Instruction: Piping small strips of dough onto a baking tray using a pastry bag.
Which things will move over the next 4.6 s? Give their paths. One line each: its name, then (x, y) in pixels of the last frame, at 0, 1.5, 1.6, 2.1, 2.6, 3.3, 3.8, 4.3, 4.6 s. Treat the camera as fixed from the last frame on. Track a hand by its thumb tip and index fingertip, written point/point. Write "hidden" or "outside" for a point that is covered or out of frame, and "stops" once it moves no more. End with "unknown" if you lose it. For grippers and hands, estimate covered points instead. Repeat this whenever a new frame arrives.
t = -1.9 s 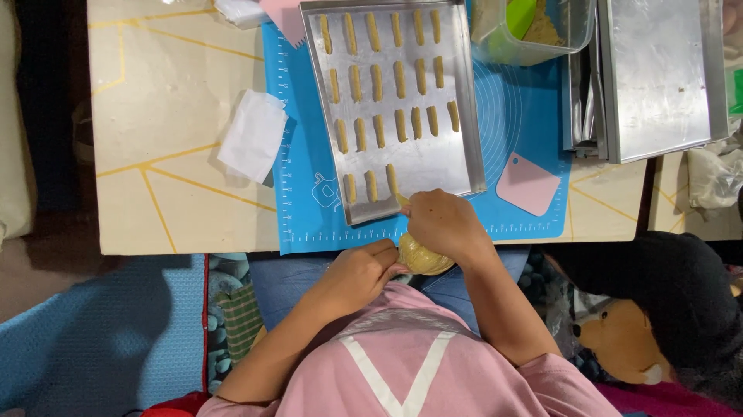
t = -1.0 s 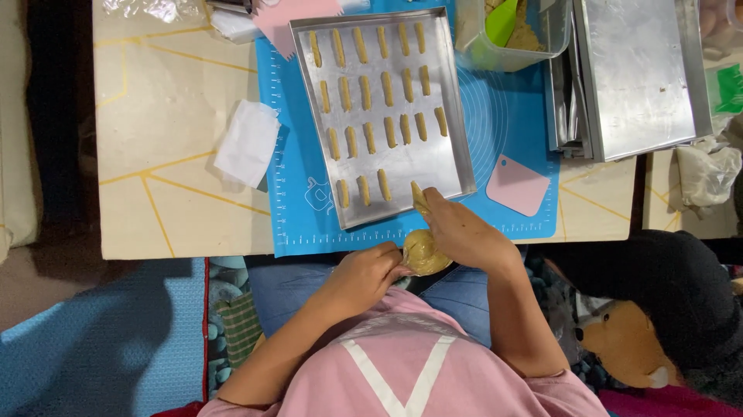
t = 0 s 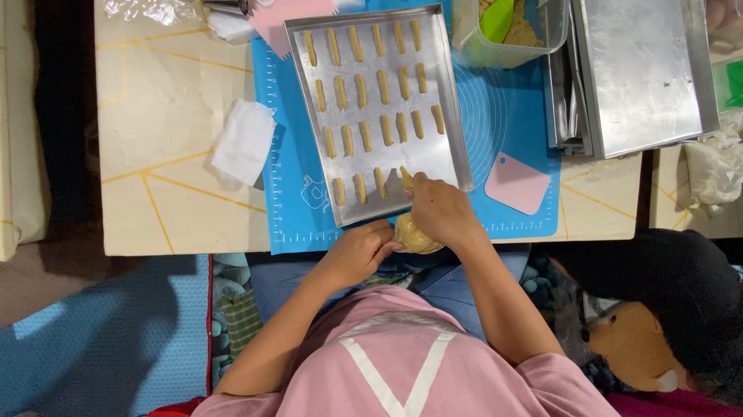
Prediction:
pastry bag filled with yellow dough: (417, 228) (418, 233) (418, 233) (420, 238) (420, 238) (421, 239) (437, 238) (432, 229) (430, 228)
left hand: (401, 243)/(383, 255) (400, 246)/(386, 256) (400, 246)/(386, 257) (399, 248)/(383, 262) (400, 249)/(382, 262) (399, 250)/(383, 262) (419, 258)/(402, 261) (419, 248)/(399, 258) (417, 243)/(399, 255)
right hand: (424, 201)/(420, 200) (423, 198)/(424, 202) (422, 198)/(424, 202) (424, 204)/(426, 213) (424, 207)/(429, 216) (420, 209)/(429, 219) (448, 213)/(446, 203) (442, 197)/(435, 188) (432, 192)/(436, 195)

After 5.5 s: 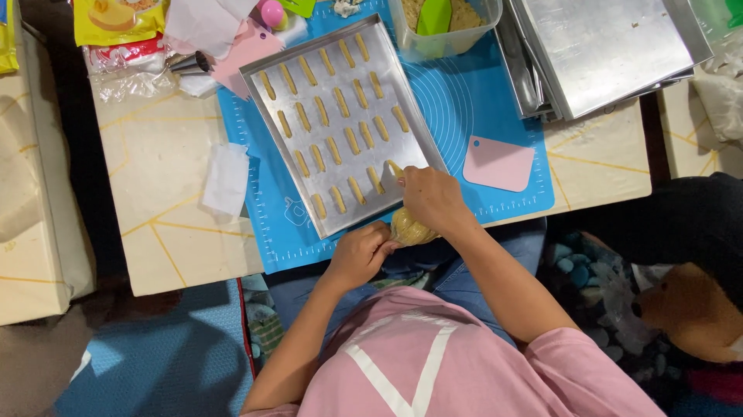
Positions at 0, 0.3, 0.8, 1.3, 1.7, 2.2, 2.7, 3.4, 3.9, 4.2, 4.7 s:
pastry bag filled with yellow dough: (410, 222) (411, 223) (414, 225) (417, 225) (419, 227) (420, 226) (428, 233) (444, 216) (441, 211) (436, 211) (434, 210)
left hand: (399, 240)/(387, 251) (399, 239)/(386, 251) (398, 241)/(386, 253) (398, 242)/(387, 255) (397, 241)/(385, 256) (397, 243)/(386, 255) (401, 245)/(390, 256) (423, 236)/(413, 252) (423, 230)/(412, 247) (424, 229)/(409, 245) (421, 228)/(410, 241)
right hand: (409, 181)/(412, 187) (411, 182)/(415, 188) (415, 187)/(418, 193) (416, 191)/(422, 198) (418, 196)/(424, 202) (418, 196)/(424, 203) (428, 207)/(437, 214) (453, 185)/(439, 156) (448, 172)/(436, 186) (426, 175)/(436, 171) (422, 169)/(437, 175)

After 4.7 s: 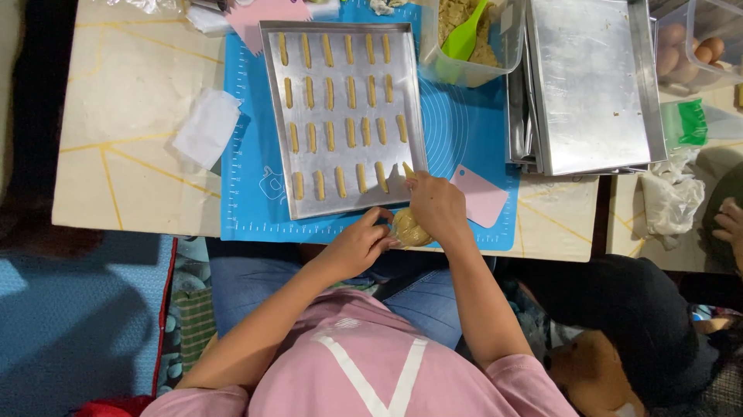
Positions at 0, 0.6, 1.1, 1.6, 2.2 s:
right hand: (409, 181)/(419, 191) (408, 183)/(421, 195) (413, 185)/(421, 196) (412, 188)/(422, 197) (421, 196)/(423, 205)

